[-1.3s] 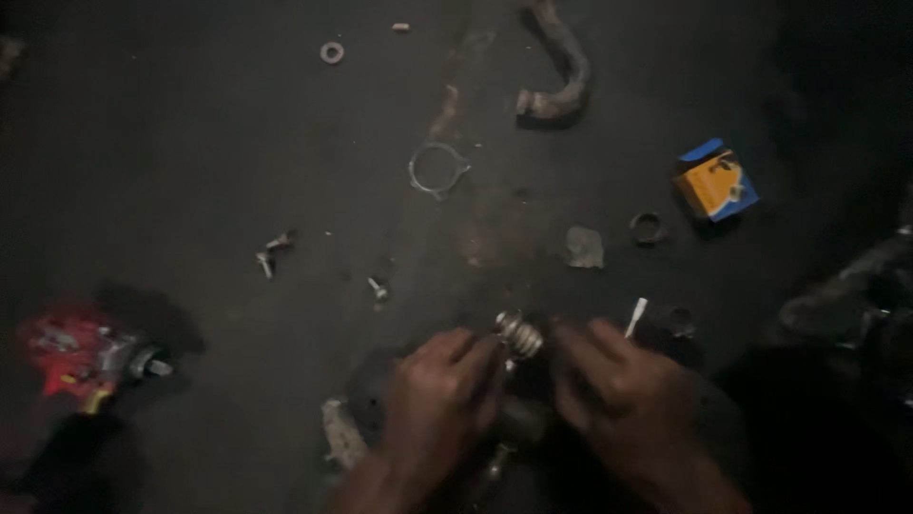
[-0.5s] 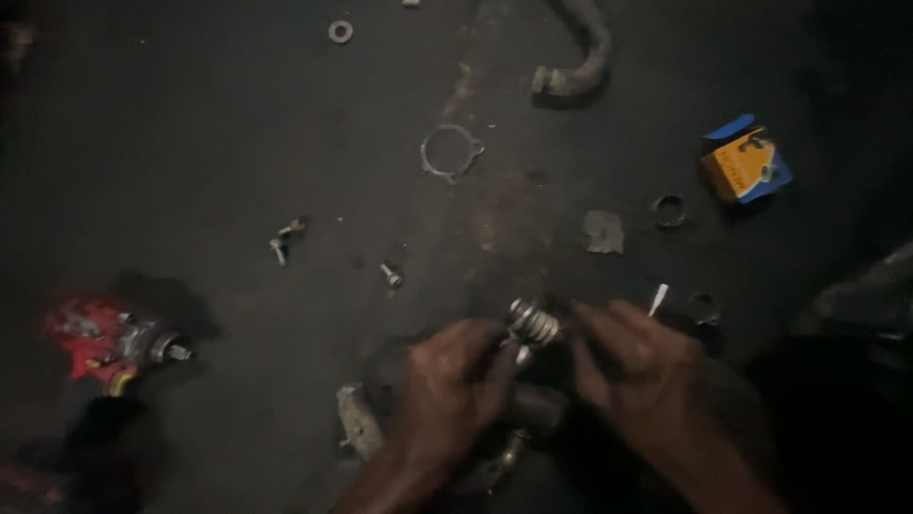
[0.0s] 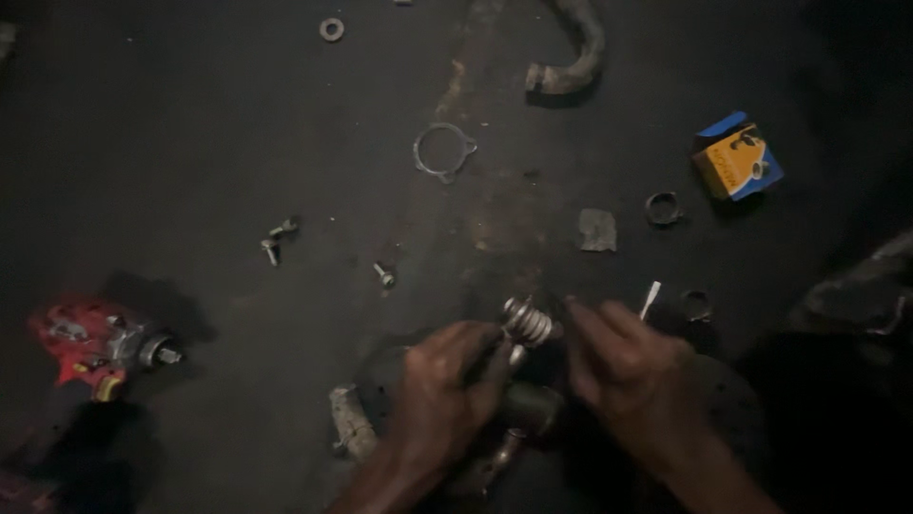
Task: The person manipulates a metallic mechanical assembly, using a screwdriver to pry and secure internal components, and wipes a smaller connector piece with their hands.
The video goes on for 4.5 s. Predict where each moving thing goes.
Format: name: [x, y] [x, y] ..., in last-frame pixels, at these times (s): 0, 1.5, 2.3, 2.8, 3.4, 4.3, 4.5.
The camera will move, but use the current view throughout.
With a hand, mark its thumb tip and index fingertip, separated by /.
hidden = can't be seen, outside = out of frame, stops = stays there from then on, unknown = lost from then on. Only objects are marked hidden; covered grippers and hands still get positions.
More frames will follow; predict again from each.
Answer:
metal cooler assembly with curved hose: [528, 403] [516, 383] [513, 448] [487, 504] [531, 513] stops
left hand: [506, 357]/[504, 332] [481, 336]/[479, 315] [490, 334]/[462, 311] [529, 393]/[522, 414] [558, 413]/[548, 435] [566, 407]/[551, 421] [571, 408]/[555, 401]
right hand: [581, 354]/[572, 298] [604, 283]/[603, 295] [551, 470]/[536, 452] [644, 460]/[615, 405] outside/[613, 452] outside/[613, 460] [655, 505]/[618, 452]

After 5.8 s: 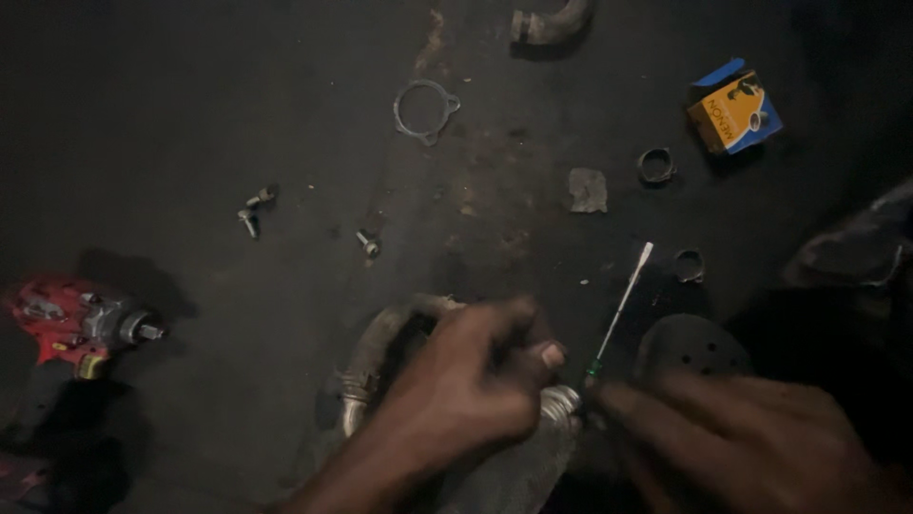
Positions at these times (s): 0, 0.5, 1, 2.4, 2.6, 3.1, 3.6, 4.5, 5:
metal cooler assembly with curved hose: [516, 468] [520, 464] [513, 461] [496, 457] [505, 456] [502, 447] [495, 444] [524, 468] [536, 487]
left hand: [555, 359]/[535, 338] [556, 353]/[527, 315] [547, 340]/[513, 306] [536, 336]/[502, 301] [537, 333]/[510, 313] [532, 328]/[503, 305] [523, 317]/[498, 303] [551, 351]/[517, 309] [566, 378]/[544, 337]
right hand: [641, 476]/[619, 395] [623, 472]/[604, 408] [644, 483]/[620, 407] [617, 459]/[607, 405] [614, 447]/[606, 389] [611, 413]/[592, 366] [603, 428]/[589, 373] [651, 473]/[615, 398] [668, 483]/[628, 436]

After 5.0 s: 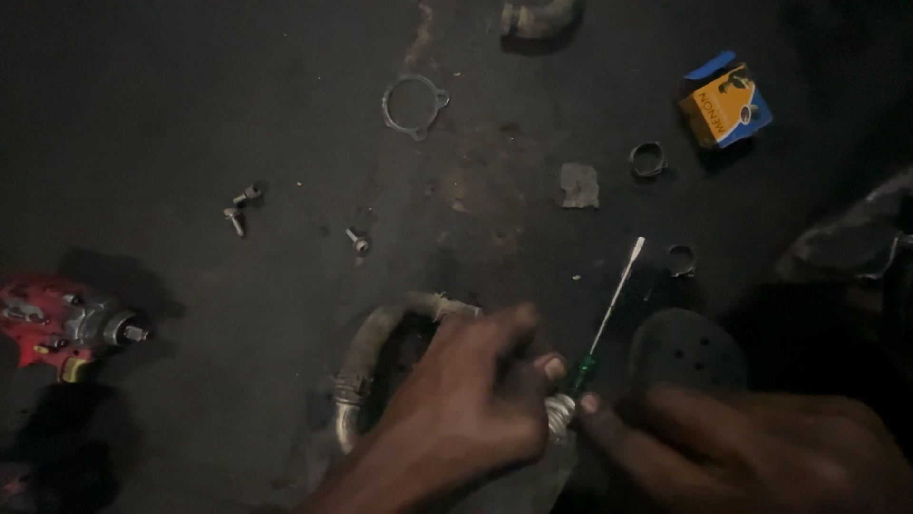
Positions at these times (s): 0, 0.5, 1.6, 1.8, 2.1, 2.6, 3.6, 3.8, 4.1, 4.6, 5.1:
metal cooler assembly with curved hose: [525, 485] [533, 469] [531, 472] [532, 473] [524, 468] [489, 452] [493, 330] [492, 351] [488, 369] [469, 323] [480, 293]
thin dark scraper blade: hidden hidden [596, 425] [598, 432] [591, 427] [577, 417] [552, 359] [553, 374] hidden hidden hidden
left hand: [554, 375]/[533, 333] [556, 354]/[532, 354] [554, 349]/[536, 369] [552, 350]/[543, 371] [536, 347]/[514, 318] [508, 334]/[505, 313] [469, 304]/[463, 274] [462, 330]/[460, 297] [481, 394]/[485, 327] [486, 422]/[487, 368] [543, 315]/[482, 256]
right hand: [658, 478]/[617, 432] [680, 464]/[635, 430] [689, 503]/[622, 438] [684, 506]/[620, 445] [665, 474]/[610, 425] [610, 440]/[601, 402] [543, 370]/[539, 360] [538, 389]/[531, 384] [553, 381]/[541, 376] [527, 307]/[529, 298] [574, 250]/[544, 253]

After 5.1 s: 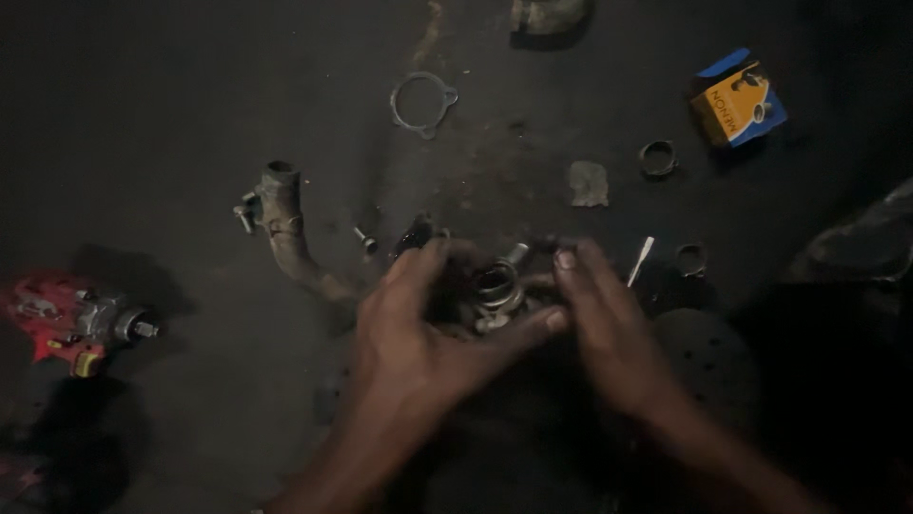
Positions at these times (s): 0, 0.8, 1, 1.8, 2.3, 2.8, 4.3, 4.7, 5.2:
metal cooler assembly with curved hose: [478, 300] [483, 309] [485, 312] [483, 313] [481, 308] [502, 311] [506, 314] [503, 314] [485, 311]
thin dark scraper blade: hidden [568, 300] [564, 296] [568, 313] [560, 322] [576, 327] [582, 333] [580, 327] [568, 322]
left hand: [540, 323]/[479, 263] [520, 341]/[498, 259] [517, 343]/[495, 260] [517, 344]/[504, 270] [525, 334]/[500, 259] [552, 339]/[520, 260] [549, 344]/[522, 263] [546, 348]/[518, 265] [508, 342]/[499, 270]
right hand: [573, 256]/[544, 258] [592, 334]/[581, 294] [596, 332]/[576, 284] [570, 340]/[562, 280] [565, 348]/[567, 298] [582, 367]/[582, 303] [581, 363]/[574, 309] [585, 360]/[582, 307] [578, 349]/[566, 302]

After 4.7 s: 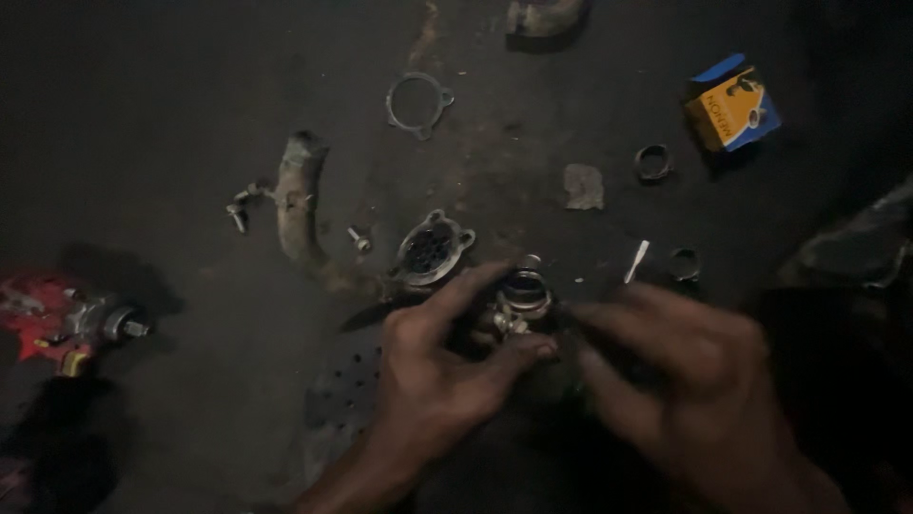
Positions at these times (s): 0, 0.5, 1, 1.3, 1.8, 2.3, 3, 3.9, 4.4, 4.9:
metal cooler assembly with curved hose: [505, 314] [486, 311] [485, 313] [489, 309] [492, 302] [488, 306] [491, 307] [497, 307] [496, 307] [511, 307]
thin dark scraper blade: [582, 328] [570, 323] [564, 321] [564, 337] [562, 335] [562, 335] [566, 319] [571, 335] stops
left hand: [548, 350]/[520, 265] [510, 342]/[501, 270] [491, 336]/[501, 275] [488, 328]/[500, 272] [495, 322]/[500, 262] [495, 329]/[503, 272] [498, 331]/[506, 274] [513, 331]/[504, 269] [520, 336]/[507, 267] [535, 331]/[519, 269]
right hand: [587, 362]/[584, 309] [579, 350]/[568, 303] [561, 343]/[558, 310] [557, 355]/[557, 321] [554, 355]/[559, 311] [554, 352]/[546, 306] [566, 345]/[565, 299] [567, 361]/[562, 307] [573, 366]/[574, 312] [573, 374]/[576, 312]

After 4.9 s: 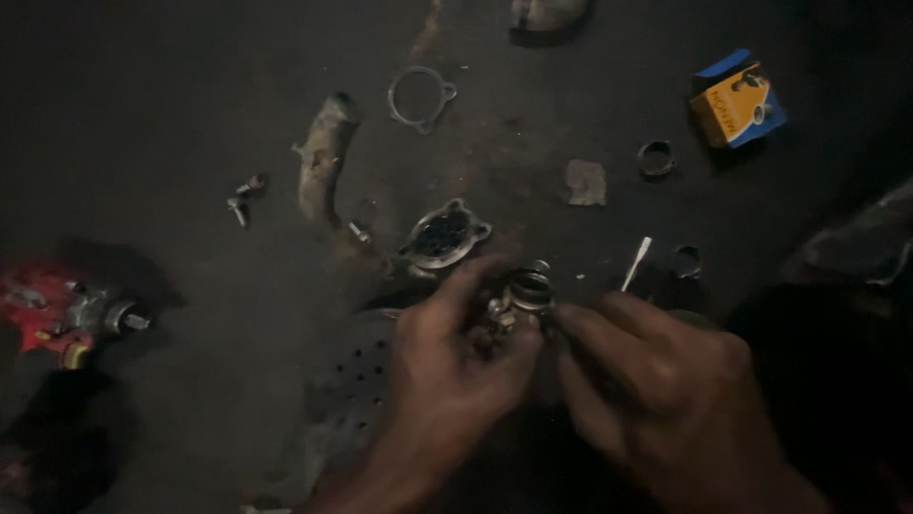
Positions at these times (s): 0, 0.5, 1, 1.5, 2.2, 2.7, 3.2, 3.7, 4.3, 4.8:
metal cooler assembly with curved hose: [505, 303] [489, 296] [492, 296] [493, 294] [496, 295] [492, 291] [488, 275] [502, 293] [484, 329] [480, 314]
thin dark scraper blade: [568, 334] [576, 293] [565, 316] [560, 321] [566, 310] [567, 312] [586, 321] [602, 277] [568, 306] [554, 304]
left hand: [529, 326]/[514, 265] [491, 314]/[494, 261] [486, 308]/[503, 266] [483, 307]/[502, 266] [492, 306]/[505, 257] [492, 327]/[496, 256] [521, 347]/[532, 313] [519, 336]/[528, 284] [511, 387]/[528, 284] [505, 366]/[519, 268]
right hand: [567, 369]/[570, 308] [584, 322]/[575, 275] [558, 341]/[553, 301] [560, 345]/[558, 299] [564, 332]/[559, 288] [564, 336]/[566, 287] [576, 335]/[565, 317] [578, 275]/[587, 262] [582, 338]/[567, 294] [596, 347]/[574, 289]

